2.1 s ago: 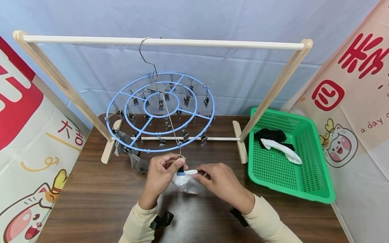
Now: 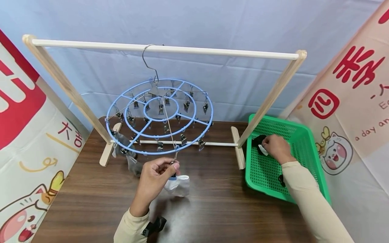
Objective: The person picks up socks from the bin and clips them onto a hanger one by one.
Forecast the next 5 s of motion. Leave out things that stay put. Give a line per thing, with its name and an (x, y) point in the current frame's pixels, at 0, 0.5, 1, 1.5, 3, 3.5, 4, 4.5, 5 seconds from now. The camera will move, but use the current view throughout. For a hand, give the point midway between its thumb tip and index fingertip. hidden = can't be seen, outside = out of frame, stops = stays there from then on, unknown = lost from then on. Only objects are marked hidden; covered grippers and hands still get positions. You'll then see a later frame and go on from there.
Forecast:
white sock: (179, 186) (180, 186) (180, 186) (178, 188) (167, 189) (157, 184) (150, 178) (147, 173) (145, 172)
white sock: (263, 150) (262, 148) (262, 149) (264, 150) (275, 165) (267, 162) (266, 164) (262, 168) (261, 171)
left hand: (183, 164) (184, 165) (184, 165) (182, 167) (168, 170) (154, 166) (148, 164) (143, 159) (139, 158)
right hand: (268, 144) (268, 146) (265, 147) (268, 152) (277, 155) (278, 154) (275, 157) (274, 163) (272, 167)

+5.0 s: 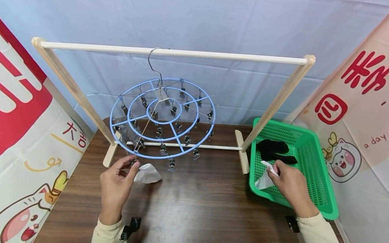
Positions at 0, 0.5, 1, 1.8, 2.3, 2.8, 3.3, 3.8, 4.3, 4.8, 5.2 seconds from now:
white sock: (148, 175) (144, 173) (141, 171) (140, 168) (141, 171) (145, 171) (134, 161) stops
white sock: (266, 177) (265, 177) (265, 177) (265, 178) (265, 177) (264, 174) (260, 174) (232, 187) (211, 192) (203, 190) (197, 189)
left hand: (142, 160) (137, 158) (134, 155) (129, 156) (134, 160) (133, 160) (156, 164) (165, 163) stops
right hand: (277, 173) (276, 172) (275, 173) (275, 173) (273, 169) (272, 166) (270, 167) (242, 176) (217, 180) (207, 178) (200, 177)

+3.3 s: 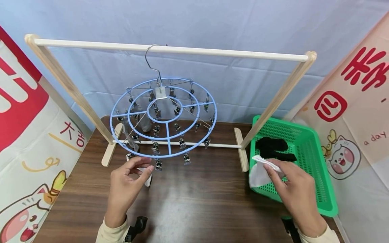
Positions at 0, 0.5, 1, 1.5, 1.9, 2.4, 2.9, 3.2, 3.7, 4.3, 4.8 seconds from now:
white sock: (260, 173) (232, 186) (211, 191) (203, 189) (197, 188) (192, 188) (185, 188) (182, 189) (181, 190) (179, 192) (177, 192)
left hand: (156, 163) (165, 163) (167, 164) (168, 165) (166, 165) (167, 166) (166, 167) (167, 167) (168, 167) stops
right hand: (270, 165) (242, 175) (217, 179) (206, 177) (200, 177) (194, 175) (187, 175) (184, 176) (181, 178) (178, 180) (176, 179)

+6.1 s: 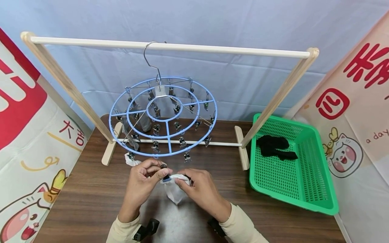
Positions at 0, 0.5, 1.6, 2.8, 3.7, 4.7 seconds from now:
white sock: (176, 189) (171, 187) (167, 182) (165, 176) (150, 172) (150, 172)
left hand: (171, 169) (172, 169) (164, 171) (161, 168) (184, 167) (193, 160)
right hand: (180, 178) (186, 181) (255, 163) (264, 144) (263, 141) (273, 137)

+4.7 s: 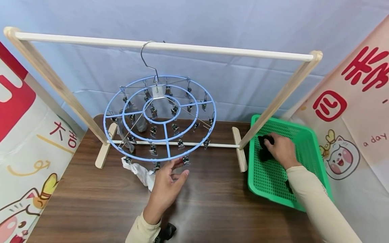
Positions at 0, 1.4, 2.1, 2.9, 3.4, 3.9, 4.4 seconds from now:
black sock: (266, 144) (270, 146) (241, 165) (212, 185) (201, 190) (198, 191) (196, 192)
right hand: (271, 138) (285, 136) (258, 157) (221, 178) (211, 182) (205, 180) (202, 181)

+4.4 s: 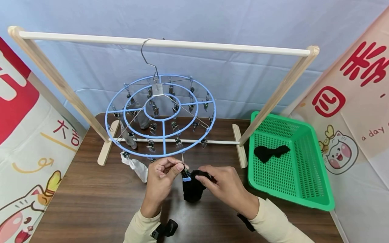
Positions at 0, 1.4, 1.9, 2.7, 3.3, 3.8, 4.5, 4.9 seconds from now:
black sock: (194, 186) (191, 183) (189, 183) (185, 183) (185, 184) (184, 188) (178, 190) (171, 193)
left hand: (188, 165) (186, 166) (187, 167) (187, 168) (187, 169) (186, 168) (179, 169) (172, 169)
right hand: (200, 175) (203, 177) (208, 177) (225, 168) (254, 149) (272, 141) (274, 143) (267, 145)

